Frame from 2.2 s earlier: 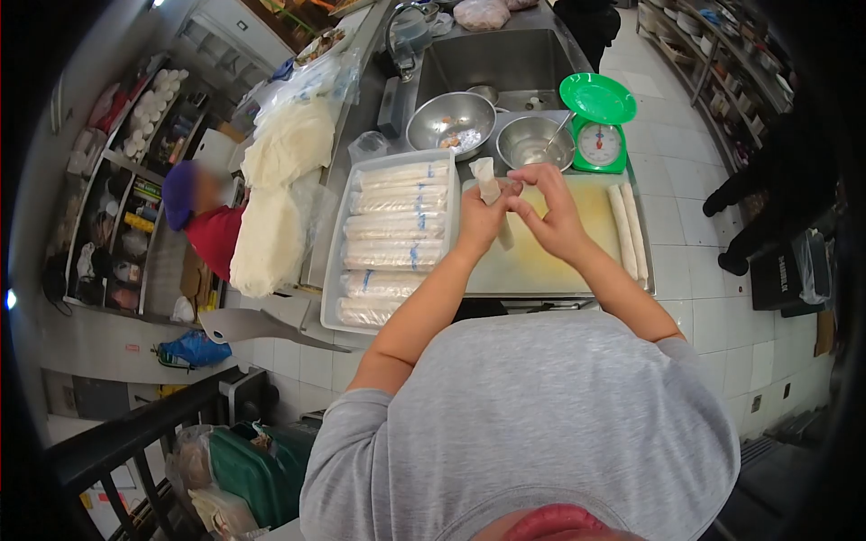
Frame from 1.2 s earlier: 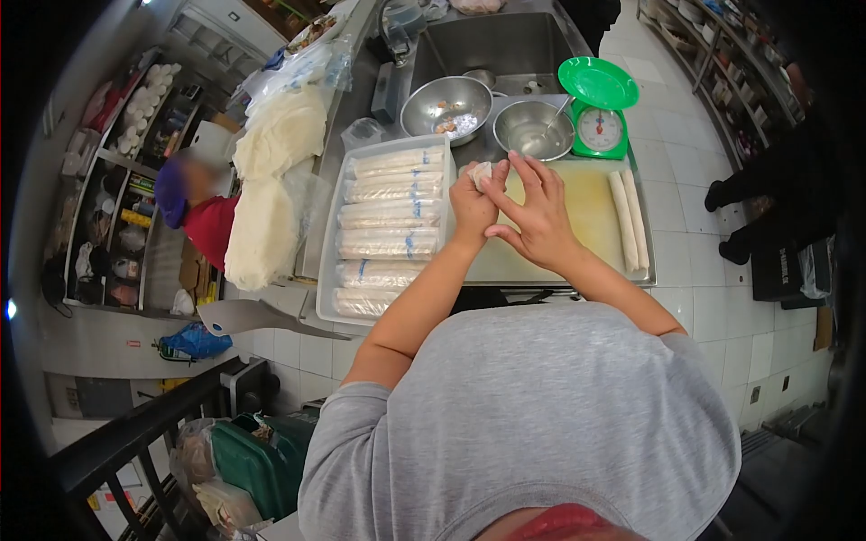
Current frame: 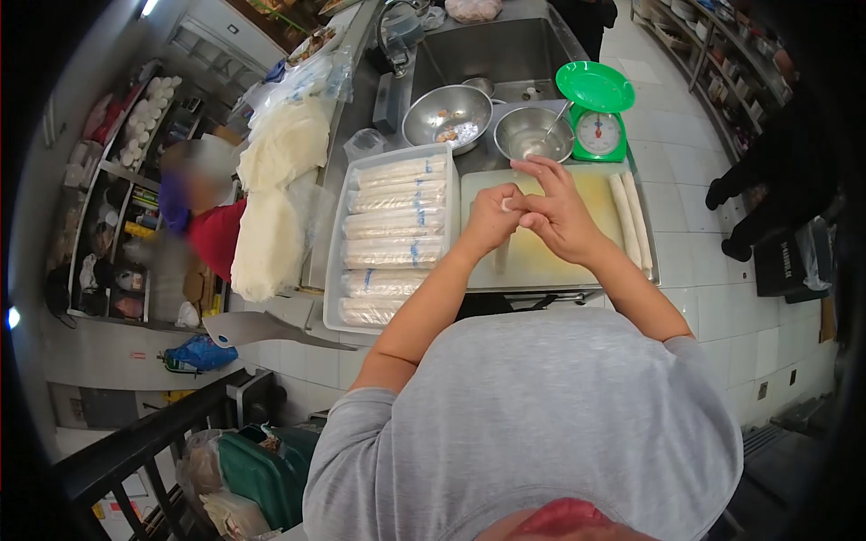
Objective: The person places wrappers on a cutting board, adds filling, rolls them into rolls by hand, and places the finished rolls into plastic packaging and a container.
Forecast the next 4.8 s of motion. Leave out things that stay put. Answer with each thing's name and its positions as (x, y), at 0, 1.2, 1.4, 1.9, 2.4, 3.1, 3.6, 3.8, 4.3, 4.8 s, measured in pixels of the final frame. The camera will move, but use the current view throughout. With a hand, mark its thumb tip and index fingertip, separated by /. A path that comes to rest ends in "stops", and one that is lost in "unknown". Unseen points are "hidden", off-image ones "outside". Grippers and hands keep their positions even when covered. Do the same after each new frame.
filled spring roll: (505, 230) (634, 217) (635, 216) (633, 212) (632, 199) stops
clear plastic bag with blue print: hidden hidden hidden hidden hidden hidden (292, 80) (288, 68) (329, 11) (439, 107)
left hand: (529, 212)/(523, 211) (514, 180)/(498, 152) (517, 181)/(502, 154) (541, 202)/(518, 163) (366, 179)/(317, 158) (266, 210)/(238, 208) (291, 83)/(291, 70) (247, 55)/(241, 61) outside (533, 122)/(534, 109)
right hand: (515, 225)/(518, 207) (637, 221)/(642, 206) (639, 223)/(641, 208) (625, 223)/(644, 191) (613, 210)/(633, 171) (533, 226)/(527, 196) (569, 222)/(566, 195) (581, 221)/(578, 195) (603, 212)/(605, 184) (616, 238)/(635, 203)

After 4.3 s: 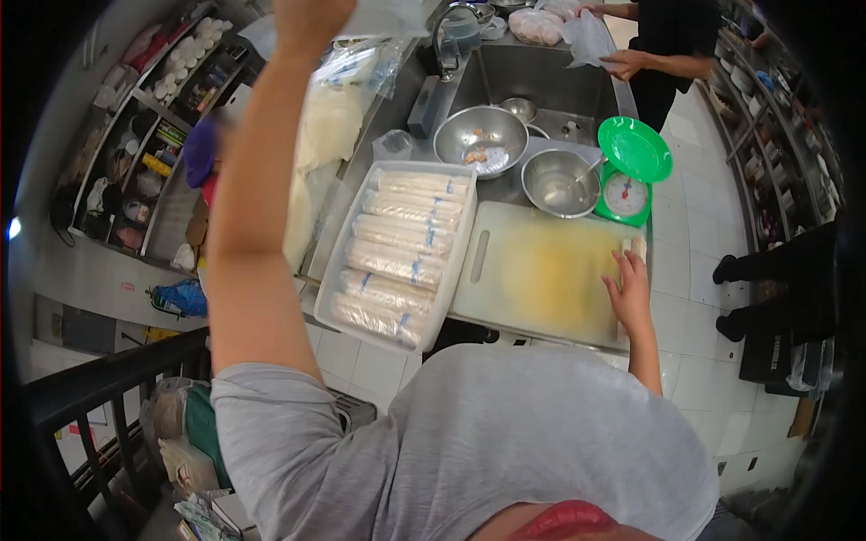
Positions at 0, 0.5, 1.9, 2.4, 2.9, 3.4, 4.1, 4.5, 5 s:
filled spring roll: (637, 264) (637, 264) (637, 264) (637, 264) (641, 278) (529, 293) (534, 293) (548, 286) (561, 283)
clear plastic bag with blue print: (386, 16) (474, 153) (554, 243) (559, 264) (555, 269) (551, 267) (552, 251) (554, 245) (550, 243)
left hand: outside (562, 189)/(566, 177) (565, 216)/(562, 193) (522, 348)/(525, 315) (506, 341)/(510, 316) (498, 332)/(500, 323) (506, 268)/(502, 263) (548, 294)/(542, 275) (546, 278)/(533, 270)
right hand: (607, 278)/(616, 253) (612, 304)/(640, 276) (597, 229)/(604, 229) (601, 284)/(608, 274) (634, 294)/(649, 286) (558, 309)/(555, 290) (565, 312)/(573, 298) (564, 296)/(571, 282) (621, 282)/(626, 275)

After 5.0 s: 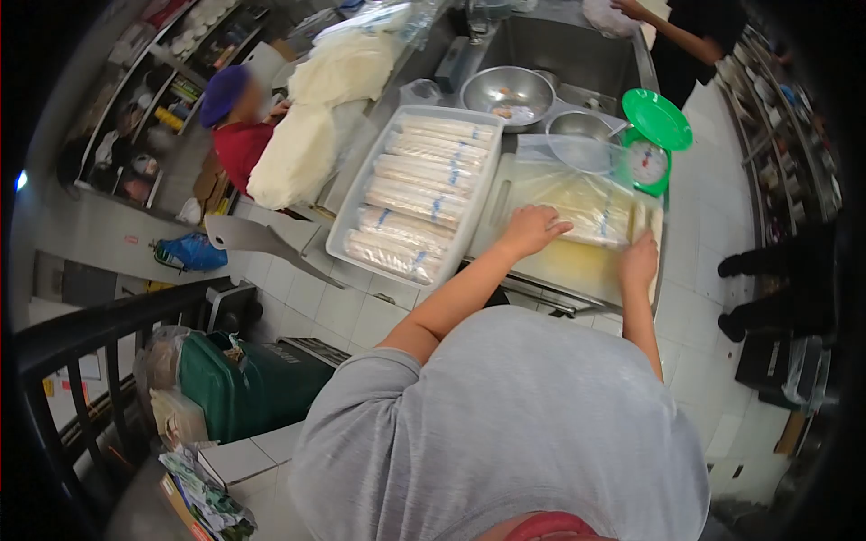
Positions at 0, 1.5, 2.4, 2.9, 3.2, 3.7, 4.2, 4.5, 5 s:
filled spring roll: (582, 233) (567, 231) (572, 241) (585, 239) (560, 234) (560, 234) (568, 234) (564, 253) (567, 227)
filled spring roll: (639, 237) (569, 219) (575, 232) (588, 230) (562, 226) (562, 226) (570, 228) (565, 246) (569, 220)
filled spring roll: (655, 239) (655, 239) (655, 239) (660, 244) (600, 196) (566, 210) (573, 219) (567, 240) (570, 214)
clear plastic bag with blue print: (574, 192) (571, 193) (574, 207) (579, 211) (572, 216) (572, 216) (572, 210) (568, 236) (569, 215)
left hand: (568, 226)/(554, 219) (549, 230)/(547, 212) (552, 209)/(541, 201) (573, 233)/(567, 222) (557, 161)/(558, 202) (550, 209)/(551, 201) (550, 242)/(551, 212) (547, 257)/(545, 234) (556, 191)/(549, 168)
right hand: (638, 243)/(643, 238) (586, 248)/(587, 222) (605, 220)/(615, 215) (656, 254)/(663, 253) (616, 221)/(614, 210) (584, 211)/(580, 209) (583, 252)/(588, 221) (585, 270)/(587, 247) (600, 204)/(605, 196)

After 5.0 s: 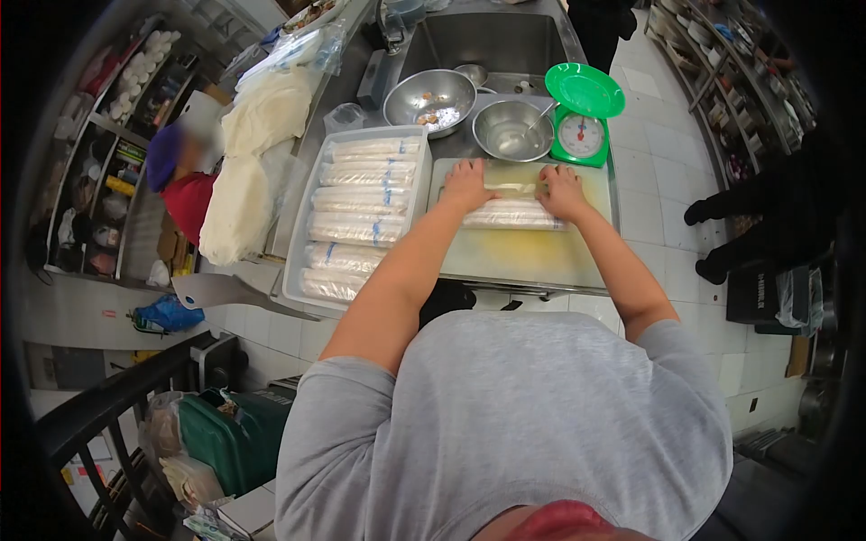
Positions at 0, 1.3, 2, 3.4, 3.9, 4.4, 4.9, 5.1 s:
filled spring roll: (511, 219) (439, 230) (340, 259) hidden hidden hidden hidden hidden
filled spring roll: (511, 212) (440, 224) (340, 254) hidden hidden hidden hidden hidden
filled spring roll: (511, 206) (438, 219) (335, 250) hidden hidden hidden hidden hidden
clear plastic bag with blue print: (511, 207) (439, 224) (339, 254) (338, 230) stops
left hand: (492, 186)/(481, 165) (412, 241)/(425, 204) (328, 270)/(334, 246) (367, 176)/(338, 165) (383, 174)/(384, 162) (382, 185)/(362, 158) (185, 212)/(144, 205) (205, 220)/(187, 223)
right hand: (540, 189)/(544, 179) (471, 243)/(457, 209) (358, 268)/(354, 256) (415, 205)/(412, 187) (384, 209)/(383, 198) (378, 207)/(382, 203) (313, 203)/(308, 152) (306, 195)/(309, 142)

